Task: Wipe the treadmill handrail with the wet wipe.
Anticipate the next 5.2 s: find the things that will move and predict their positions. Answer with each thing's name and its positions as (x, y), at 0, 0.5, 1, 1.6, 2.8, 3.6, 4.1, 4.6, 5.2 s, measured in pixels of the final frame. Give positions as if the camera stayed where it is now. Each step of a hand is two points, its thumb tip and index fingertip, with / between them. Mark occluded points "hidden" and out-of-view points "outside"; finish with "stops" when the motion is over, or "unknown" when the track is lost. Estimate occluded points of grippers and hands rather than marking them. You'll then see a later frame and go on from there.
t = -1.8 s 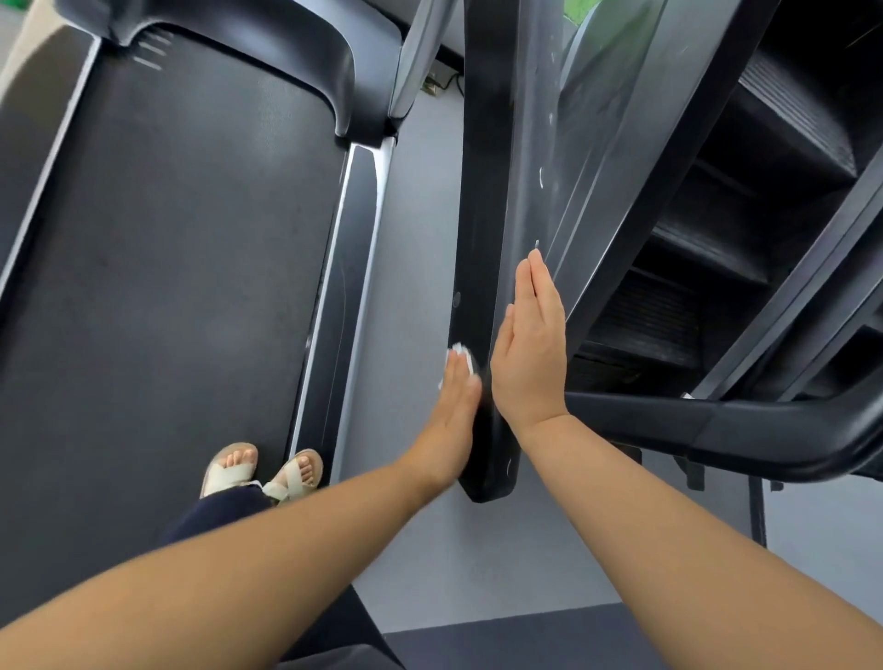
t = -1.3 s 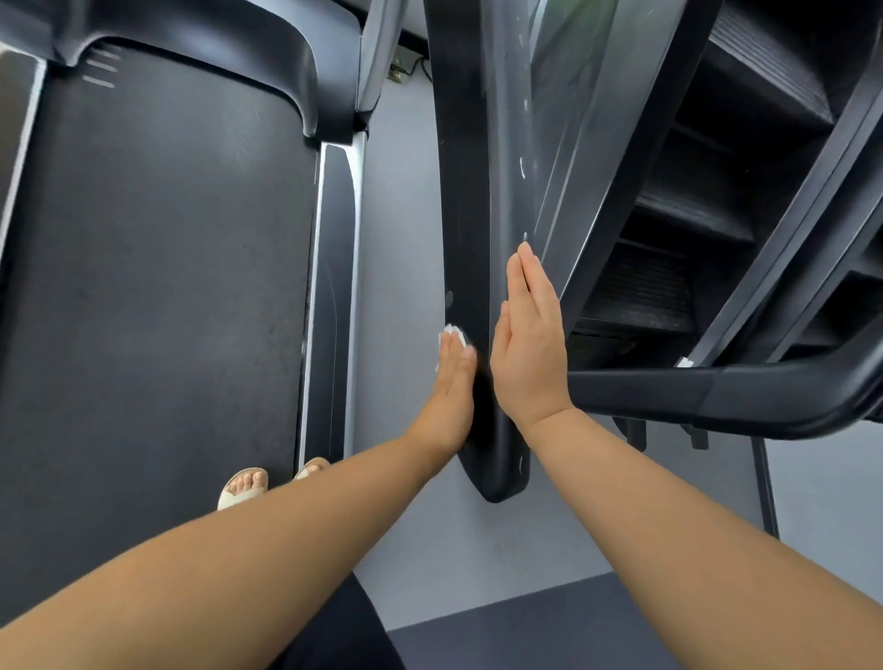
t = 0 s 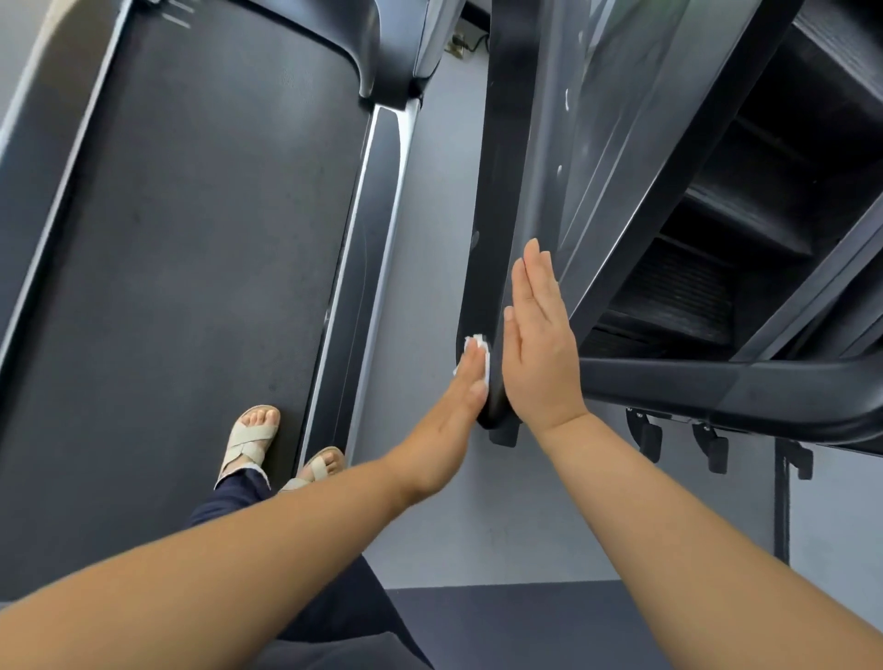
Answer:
white wet wipe: (480, 352) (484, 344) (475, 316) (469, 372) (472, 402) (492, 340) (456, 224) (476, 234) (476, 240)
left hand: (494, 362)/(481, 331) (480, 368)/(482, 343) (482, 323)/(477, 308) (475, 397)/(467, 359) (493, 431)/(481, 381) (499, 348)/(490, 334) (444, 222)/(445, 214) (472, 232)/(469, 244) (470, 239)/(472, 249)
right hand: (516, 307)/(524, 257) (521, 307)/(532, 259) (522, 311)/(531, 260) (521, 305)/(530, 260) (503, 378)/(495, 329) (499, 342)/(485, 327) (503, 311)/(517, 255) (475, 324)/(492, 276) (482, 328)/(488, 277)

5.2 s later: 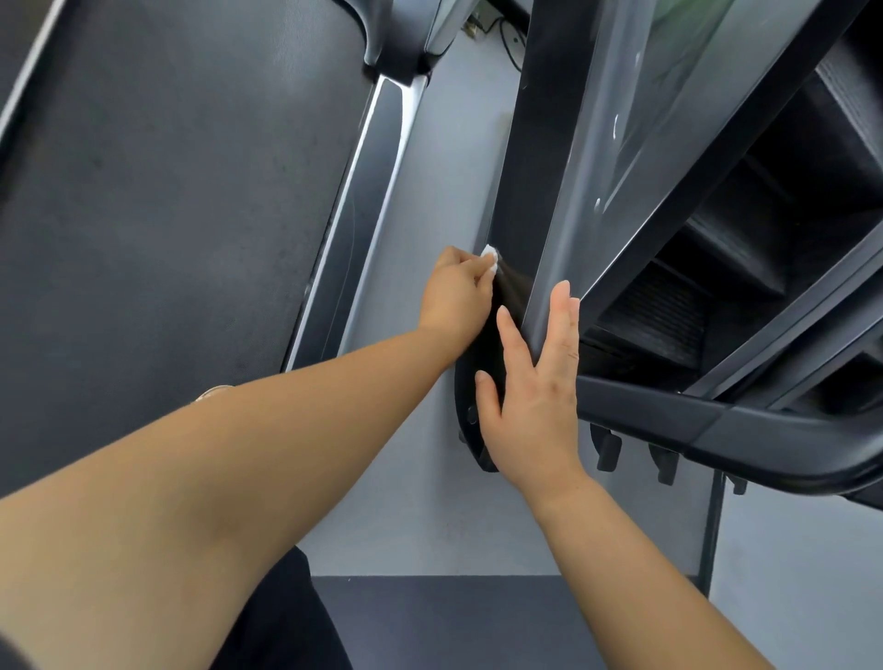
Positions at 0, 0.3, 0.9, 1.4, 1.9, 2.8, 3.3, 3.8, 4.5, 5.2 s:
white wet wipe: (490, 257) (486, 262) (484, 302) (479, 384) (475, 406) (484, 424) (582, 485) (585, 449) (529, 416) (526, 424)
left hand: (485, 257)/(483, 264) (483, 263)/(480, 270) (481, 309)/(489, 300) (471, 406)/(480, 381) (463, 427)/(473, 403) (476, 442)/(482, 426) (553, 501)/(582, 470) (546, 432)/(577, 362) (511, 403)/(533, 368) (492, 528)/(495, 476)
right hand: (493, 362)/(504, 307) (494, 365)/(504, 307) (504, 367)/(512, 299) (505, 388)/(533, 330) (506, 390)/(532, 328) (529, 437)/(538, 371) (618, 480)/(571, 442) (610, 442)/(598, 428) (539, 428)/(541, 396) (544, 435)/(526, 409)

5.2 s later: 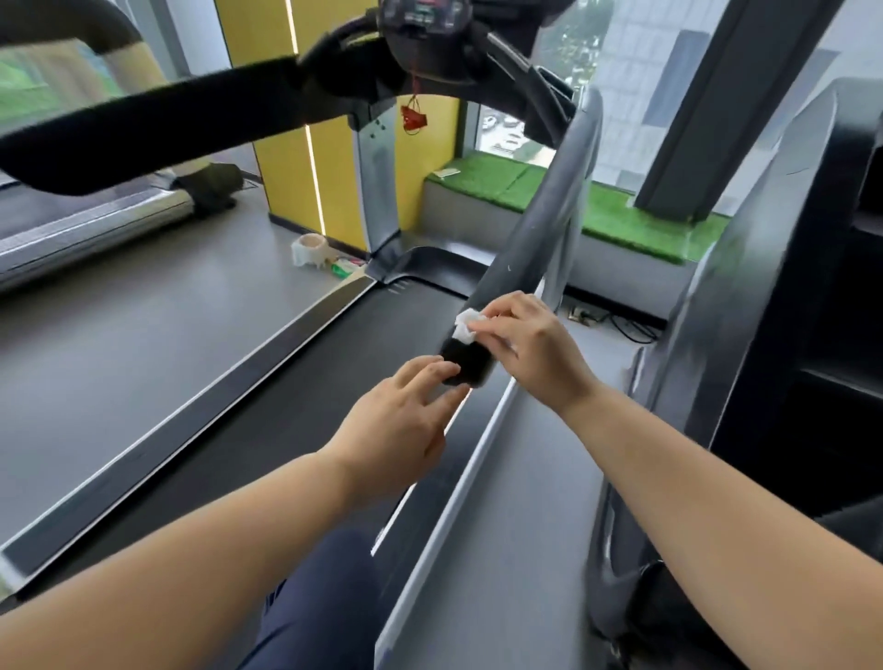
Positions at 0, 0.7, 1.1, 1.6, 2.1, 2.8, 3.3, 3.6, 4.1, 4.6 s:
white wet wipe: (468, 326) (450, 331) (473, 312) (485, 323) (476, 332) (458, 331) (454, 333) (460, 327) (458, 325) (468, 308)
left hand: (435, 422)/(453, 395) (455, 415)/(475, 378) (458, 425)/(475, 381) (462, 431)/(471, 382) (458, 424)/(470, 374) (449, 432)/(467, 381) (453, 424)/(473, 391) (461, 415)/(470, 382) (473, 401)/(481, 351) (488, 362)/(495, 339)
right hand: (478, 327)/(472, 323) (462, 345)/(445, 342) (477, 323)/(481, 319) (501, 309)/(484, 317) (481, 330)/(464, 316) (464, 324)/(460, 321) (460, 330)/(450, 328) (464, 319)/(460, 314) (463, 322)/(457, 321) (474, 312)/(466, 310)

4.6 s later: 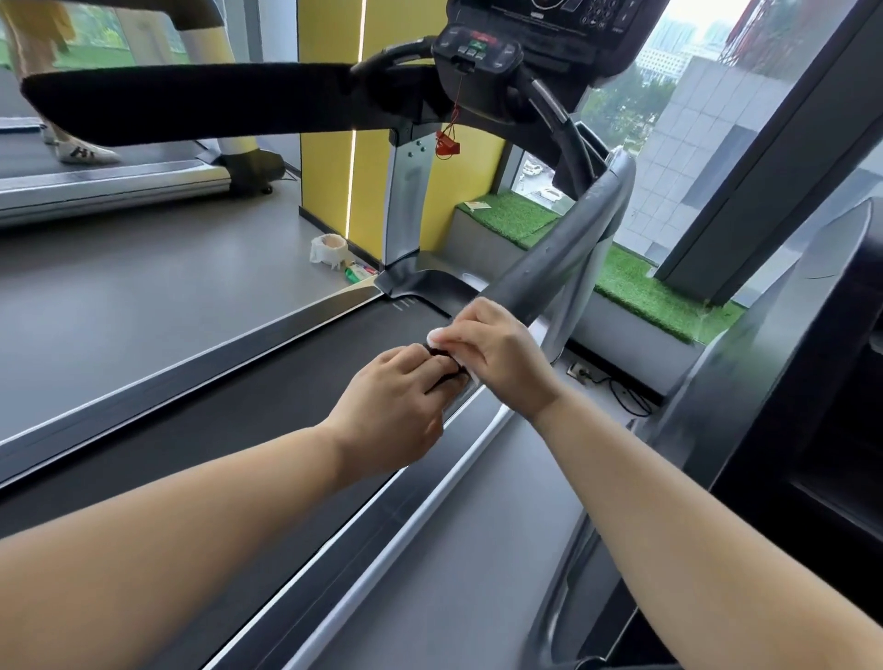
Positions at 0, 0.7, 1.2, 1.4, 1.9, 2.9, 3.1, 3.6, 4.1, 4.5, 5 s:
white wet wipe: (435, 337) (500, 315) (498, 308) (512, 303) (513, 290) (510, 291) (499, 297) (516, 295) (520, 269) (507, 279) (518, 266)
left hand: (439, 399)/(456, 376) (460, 384)/(462, 362) (461, 404)/(456, 373) (467, 396)/(456, 361) (466, 390)/(460, 364) (493, 375)/(473, 347) (499, 372)/(478, 347) (484, 374)/(477, 342) (506, 358)/(491, 327) (503, 342)/(487, 335) (505, 346)/(486, 332)
right hand: (440, 342)/(433, 339) (500, 291)/(496, 287) (485, 314)/(488, 294) (511, 290)/(509, 281) (504, 276)/(499, 269) (506, 277)/(501, 269) (503, 302)/(487, 294) (509, 283)/(501, 277) (530, 270)/(525, 257) (519, 285)/(500, 278) (527, 273)/(512, 260)

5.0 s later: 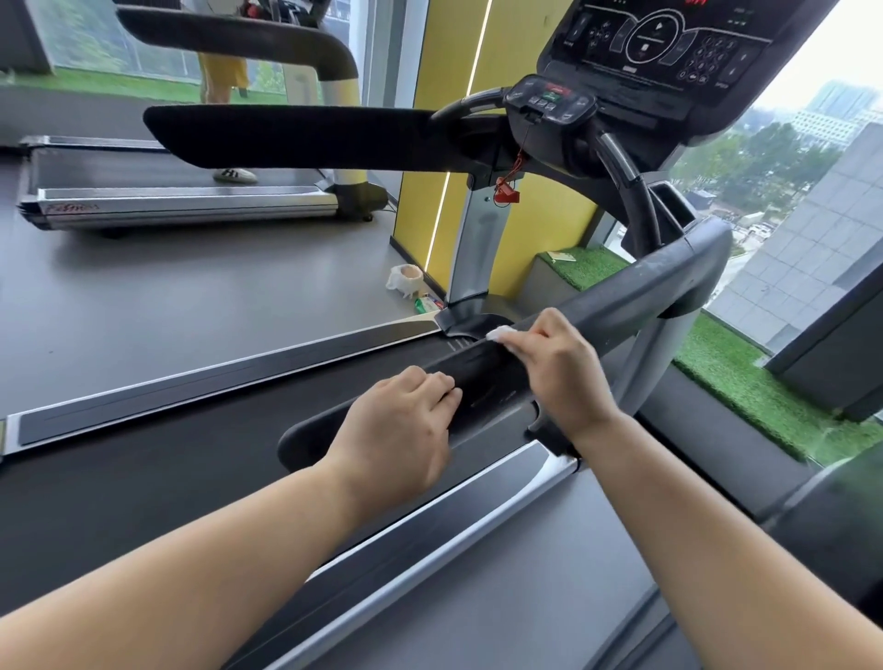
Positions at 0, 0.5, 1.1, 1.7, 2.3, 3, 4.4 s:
white wet wipe: (499, 334) (526, 323) (528, 312) (502, 315) (473, 332) (502, 337) (531, 305)
left hand: (444, 428)/(442, 405) (473, 428)/(463, 389) (487, 410)/(466, 396) (486, 424)/(467, 391) (473, 429)/(469, 389) (489, 426)/(479, 401) (524, 408)/(534, 339)
right hand: (508, 344)/(494, 327) (537, 330)/(523, 315) (538, 312)/(534, 299) (508, 321)/(498, 306) (475, 340)/(458, 347) (518, 346)/(497, 334) (536, 303)/(524, 287)

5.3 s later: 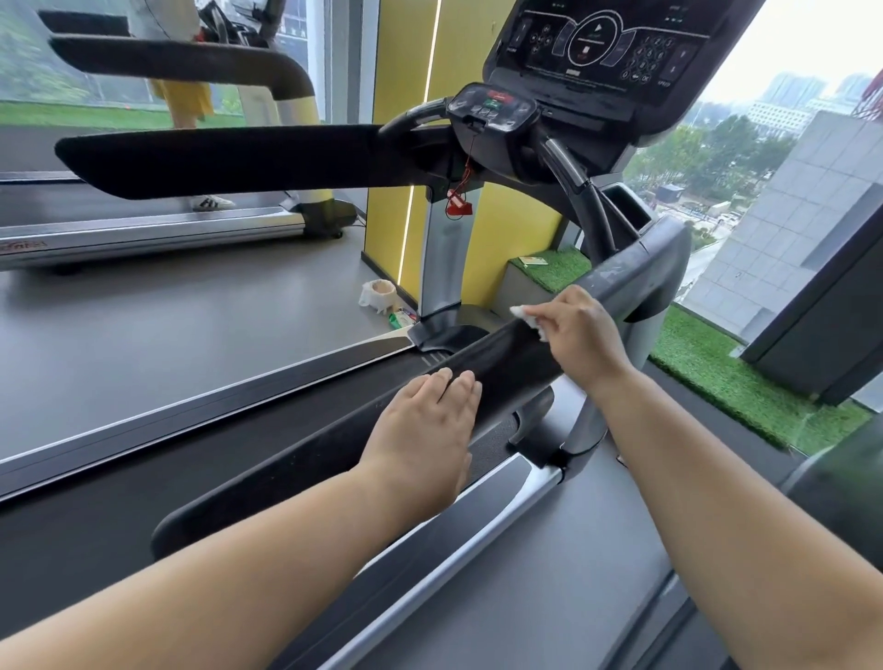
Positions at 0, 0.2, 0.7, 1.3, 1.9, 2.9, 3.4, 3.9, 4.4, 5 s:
white wet wipe: (528, 319) (455, 343) (492, 336) (471, 311) (461, 359) (460, 356) (466, 372) (482, 386) (496, 406) (401, 398)
left hand: (479, 437)/(485, 363) (479, 438)/(481, 364) (479, 436)/(483, 365) (472, 320)/(456, 312) (434, 351)/(441, 345) (437, 331)/(437, 327) (474, 366)/(455, 347) (477, 307)/(460, 309) (456, 375)/(479, 373) (397, 349)/(388, 355)
right hand: (532, 311)/(520, 298) (468, 343)/(452, 330) (495, 331)/(480, 314) (477, 304)/(473, 305) (486, 322)/(469, 337) (492, 332)/(504, 339) (471, 356)/(464, 357) (515, 309)/(517, 322) (564, 296)/(503, 308) (404, 411)/(420, 376)

